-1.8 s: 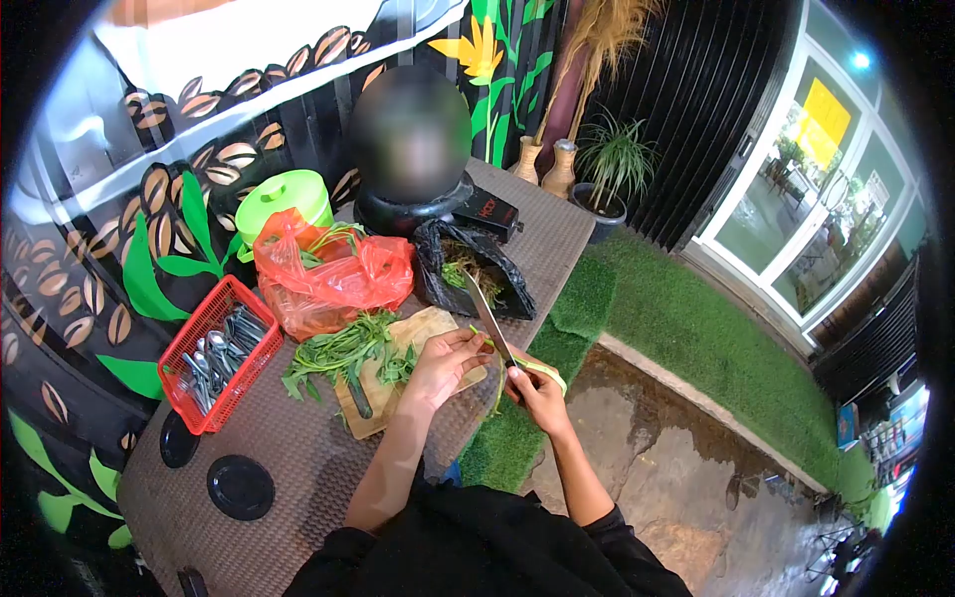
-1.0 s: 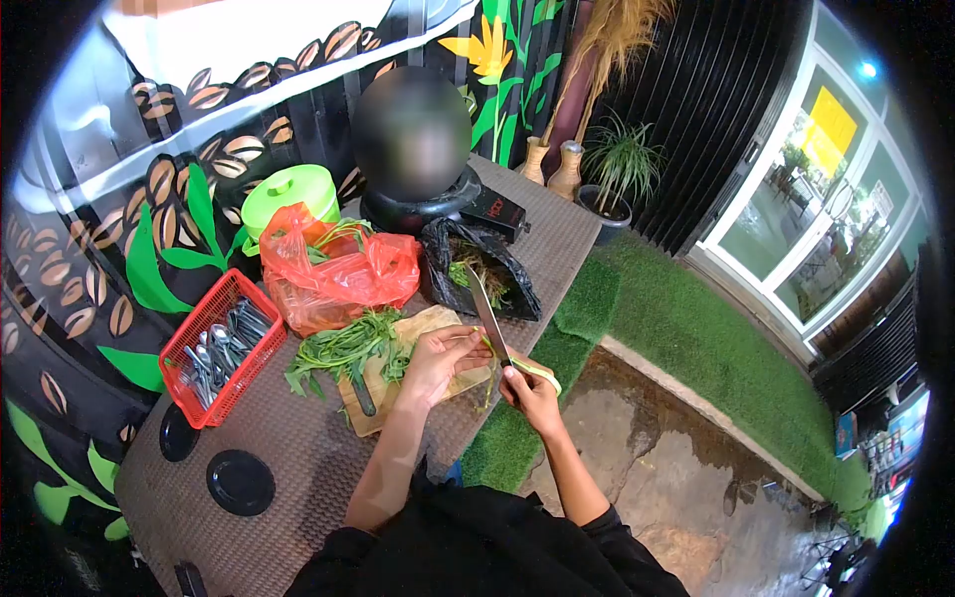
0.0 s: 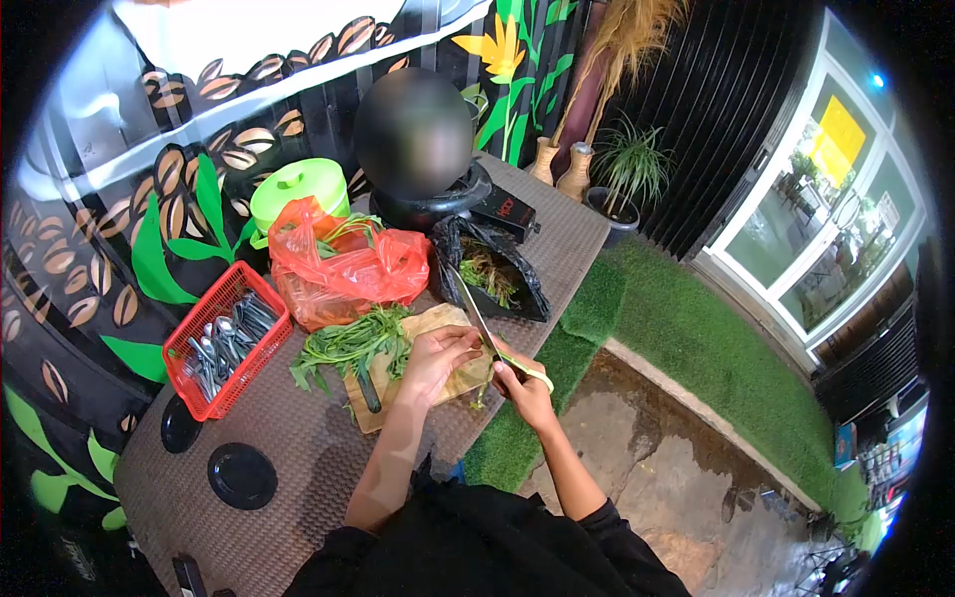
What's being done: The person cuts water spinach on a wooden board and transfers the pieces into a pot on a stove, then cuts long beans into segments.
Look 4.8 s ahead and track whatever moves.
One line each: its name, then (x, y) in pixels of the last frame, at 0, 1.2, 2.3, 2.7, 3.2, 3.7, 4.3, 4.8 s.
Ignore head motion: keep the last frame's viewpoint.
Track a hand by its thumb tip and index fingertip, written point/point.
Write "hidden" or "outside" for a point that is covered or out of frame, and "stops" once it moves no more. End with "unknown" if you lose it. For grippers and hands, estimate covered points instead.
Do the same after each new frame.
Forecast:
kitchen knife with black handle: (477, 321) (450, 319) (497, 370) (492, 372) (431, 383) (471, 364) (463, 349) (465, 349)
long green vegetable stalk: (504, 360) (476, 345) (450, 370) (408, 362) (372, 374) (404, 382) stops
left hand: (469, 332)/(474, 328) (450, 333)/(453, 325) (467, 370)/(467, 357) (452, 338)/(451, 332) (420, 332)/(418, 322) (454, 362)/(453, 357) stops
right hand: (496, 360)/(491, 333) (463, 345)/(459, 325) (500, 393)/(501, 394) (505, 407)/(507, 404) (441, 410)/(448, 396) (475, 387)/(488, 382) (471, 372)/(481, 368) (475, 370)/(485, 366)

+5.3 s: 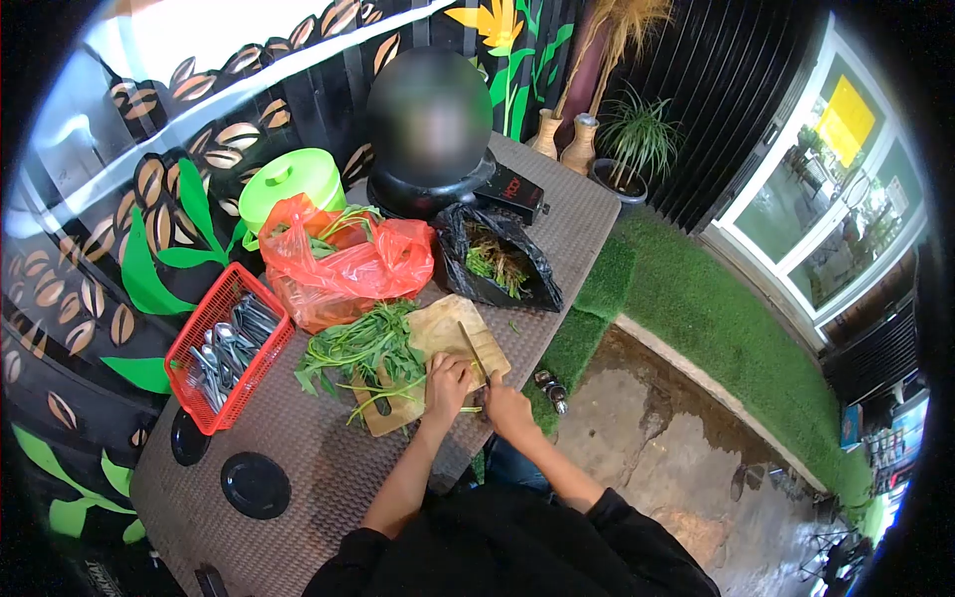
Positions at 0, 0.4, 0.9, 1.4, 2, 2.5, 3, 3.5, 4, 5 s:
kitchen knife with black handle: (477, 361) (472, 354) (470, 349) (466, 343) (463, 345) (467, 346) (467, 354) (464, 351) (461, 351) (469, 370)
right hand: (486, 386)/(498, 379) (481, 378)/(490, 369) (478, 375)/(488, 369) (479, 368)/(485, 362) (472, 376)/(482, 370) (477, 370)/(487, 361) (479, 384)/(489, 373) (477, 378)/(483, 368) (473, 381)/(480, 366) (481, 403)/(489, 393)

